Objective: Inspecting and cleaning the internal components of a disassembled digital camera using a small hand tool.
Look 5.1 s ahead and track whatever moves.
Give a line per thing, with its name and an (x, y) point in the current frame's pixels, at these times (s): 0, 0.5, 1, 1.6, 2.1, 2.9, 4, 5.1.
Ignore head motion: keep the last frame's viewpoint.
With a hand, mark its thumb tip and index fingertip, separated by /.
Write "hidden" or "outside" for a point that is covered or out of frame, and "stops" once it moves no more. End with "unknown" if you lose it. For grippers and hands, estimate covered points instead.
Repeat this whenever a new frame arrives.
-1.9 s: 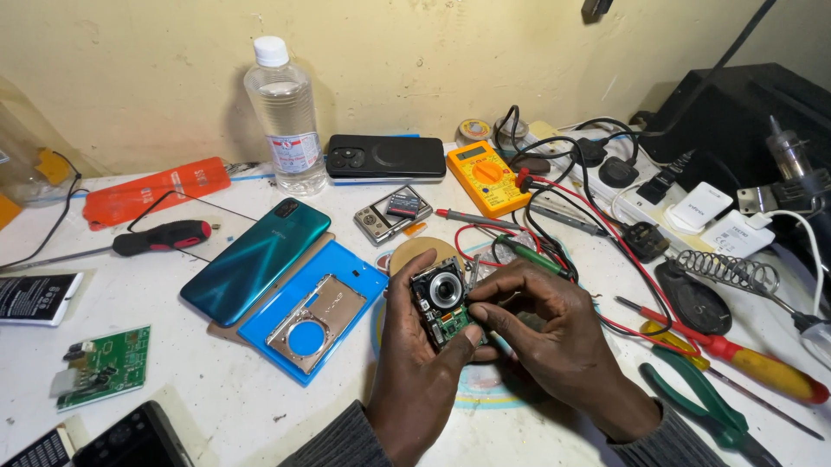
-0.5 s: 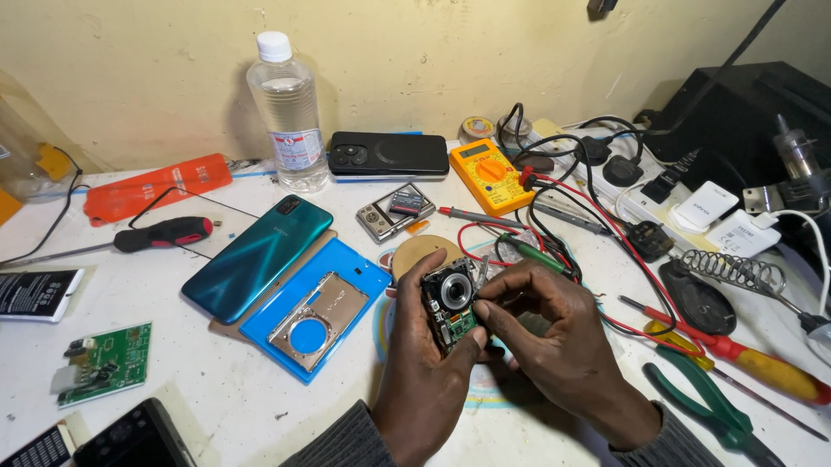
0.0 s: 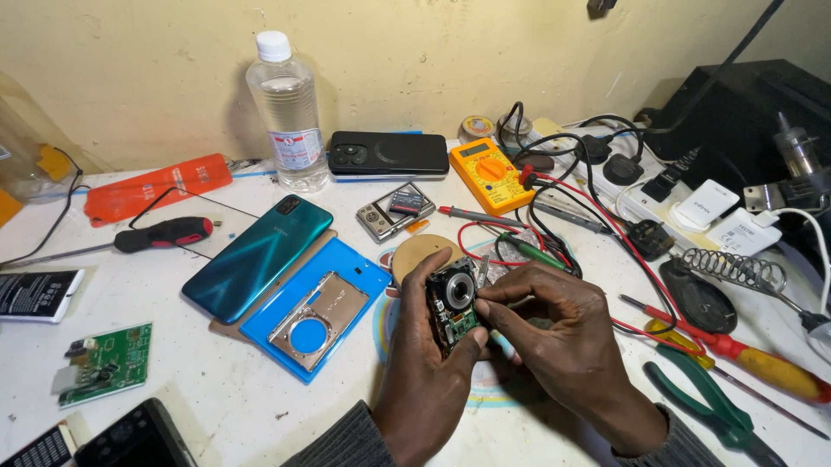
left hand: (475, 336)/(449, 251) (478, 336)/(441, 257) (477, 339)/(444, 258) (477, 337)/(441, 255) (476, 338)/(442, 257) (475, 337)/(446, 250) (482, 337)/(458, 254) (481, 344)/(463, 264)
right hand: (484, 305)/(480, 299) (479, 308)/(472, 291) (479, 305)/(475, 291) (478, 305)/(481, 290) (479, 310)/(473, 297) (481, 299)/(484, 301) (484, 298)/(501, 289) (483, 299)/(500, 298)

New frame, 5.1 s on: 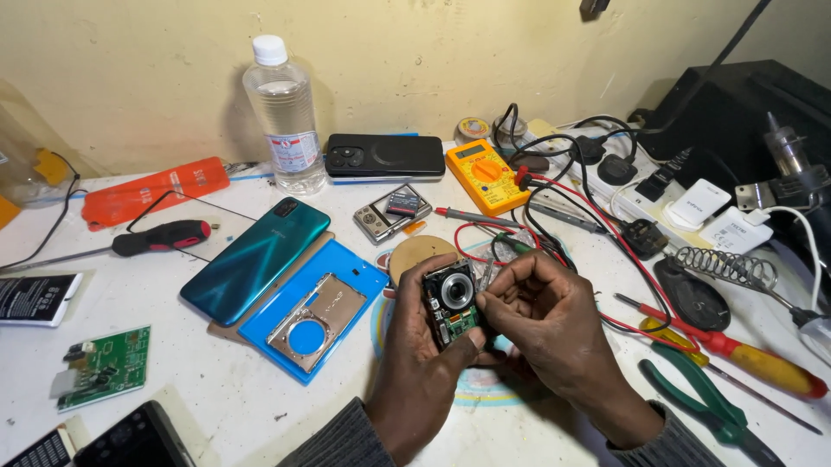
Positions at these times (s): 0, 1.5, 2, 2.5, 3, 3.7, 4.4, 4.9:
disassembled digital camera body: (454, 305) (470, 272) (464, 281) (436, 264) (441, 268) (457, 272) (477, 286) (466, 282)
small thin metal tool: (486, 278) hidden (558, 212) (469, 336) (454, 341) hidden hidden hidden
left hand: (478, 341)/(459, 262) (471, 301)/(456, 256) (444, 277)/(444, 259) (437, 280)/(413, 246) (444, 292)/(417, 252) (455, 297)/(436, 251) (469, 314)/(462, 256) (464, 308)/(447, 256)
right hand: (480, 297)/(497, 296) (511, 266)/(499, 249) (595, 220)/(579, 214) (474, 323)/(471, 318) (467, 339)/(472, 337) (490, 301)/(471, 268) (473, 291)/(488, 261) (484, 296)/(487, 255)

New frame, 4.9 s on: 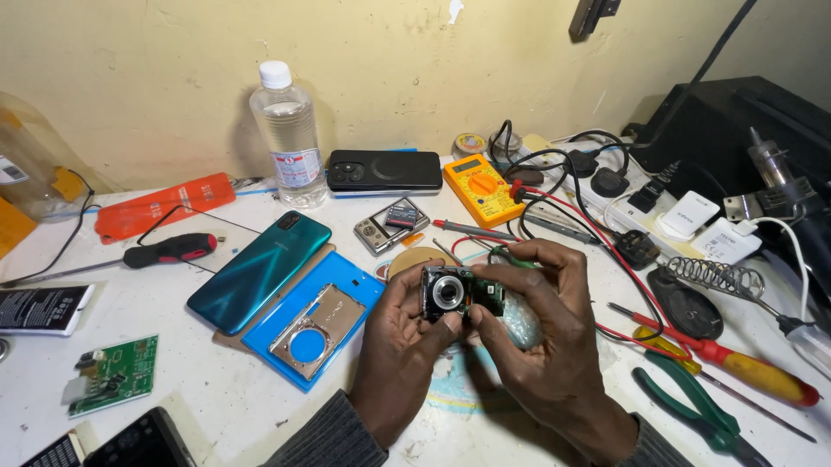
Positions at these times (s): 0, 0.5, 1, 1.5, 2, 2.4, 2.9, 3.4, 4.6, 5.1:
disassembled digital camera body: (462, 294) (464, 293) (463, 293) (468, 293) (466, 295) (467, 294) (468, 291) (453, 279) (450, 294) (442, 297)
left hand: (460, 320)/(444, 270) (455, 316)/(442, 266) (461, 317)/(445, 266) (456, 310)/(446, 258) (446, 292)/(447, 263) (447, 306)/(451, 267) (464, 321)/(441, 263) (451, 305)/(416, 251) (477, 326)/(441, 266) (479, 318)/(437, 260)
right hand: (478, 308)/(481, 268) (472, 313)/(465, 289) (481, 307)/(471, 276) (487, 304)/(483, 266) (487, 304)/(484, 261) (499, 290)/(488, 262) (507, 278)/(492, 257) (497, 300)/(491, 259) (498, 289)/(501, 276) (490, 299)/(493, 283)

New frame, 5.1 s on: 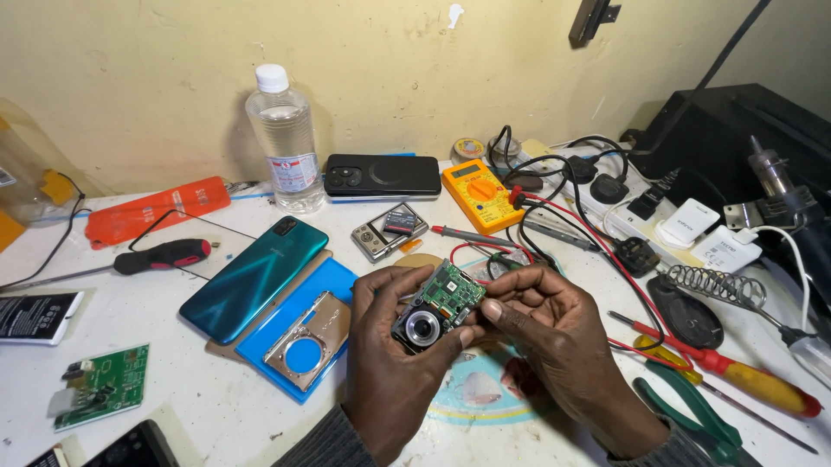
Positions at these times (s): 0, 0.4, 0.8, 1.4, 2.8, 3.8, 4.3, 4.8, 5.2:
disassembled digital camera body: (439, 306) (436, 304) (437, 303) (437, 305) (436, 304) (459, 308) (464, 325) (466, 306) (472, 295)
left hand: (477, 329)/(434, 269) (459, 320)/(430, 266) (461, 322)/(431, 266) (460, 321)/(432, 267) (453, 325)/(431, 264) (471, 318)/(456, 270) (440, 300)/(489, 318) (470, 325)/(465, 291) (436, 301)/(452, 260)
right hand: (487, 308)/(490, 291) (485, 311)/(490, 296) (482, 307)/(484, 301) (478, 307)/(485, 305) (482, 303)/(484, 296) (503, 302)/(505, 285) (512, 296)/(512, 274) (509, 288)/(507, 271) (514, 286)/(496, 260)

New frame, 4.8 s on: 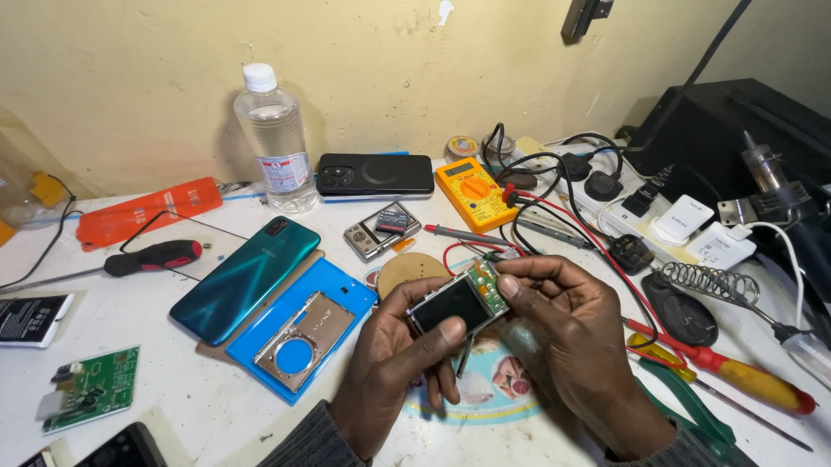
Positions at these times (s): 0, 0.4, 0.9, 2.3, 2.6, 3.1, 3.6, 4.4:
disassembled digital camera body: (458, 304) (464, 293) (456, 295) (433, 302) (434, 296) (427, 295) (442, 292) (465, 314)
left hand: (461, 323)/(458, 289) (426, 299)/(444, 258) (448, 318)/(436, 263) (432, 295)/(429, 278) (447, 308)/(420, 256) (447, 308)/(406, 251) (442, 306)/(420, 264) (474, 348)/(447, 263)
right hand: (502, 285)/(500, 269) (507, 284)/(490, 258) (502, 293)/(478, 271) (477, 328)/(470, 292) (483, 319)/(468, 293) (473, 323)/(460, 307) (490, 295)/(476, 294) (508, 277)/(485, 293)

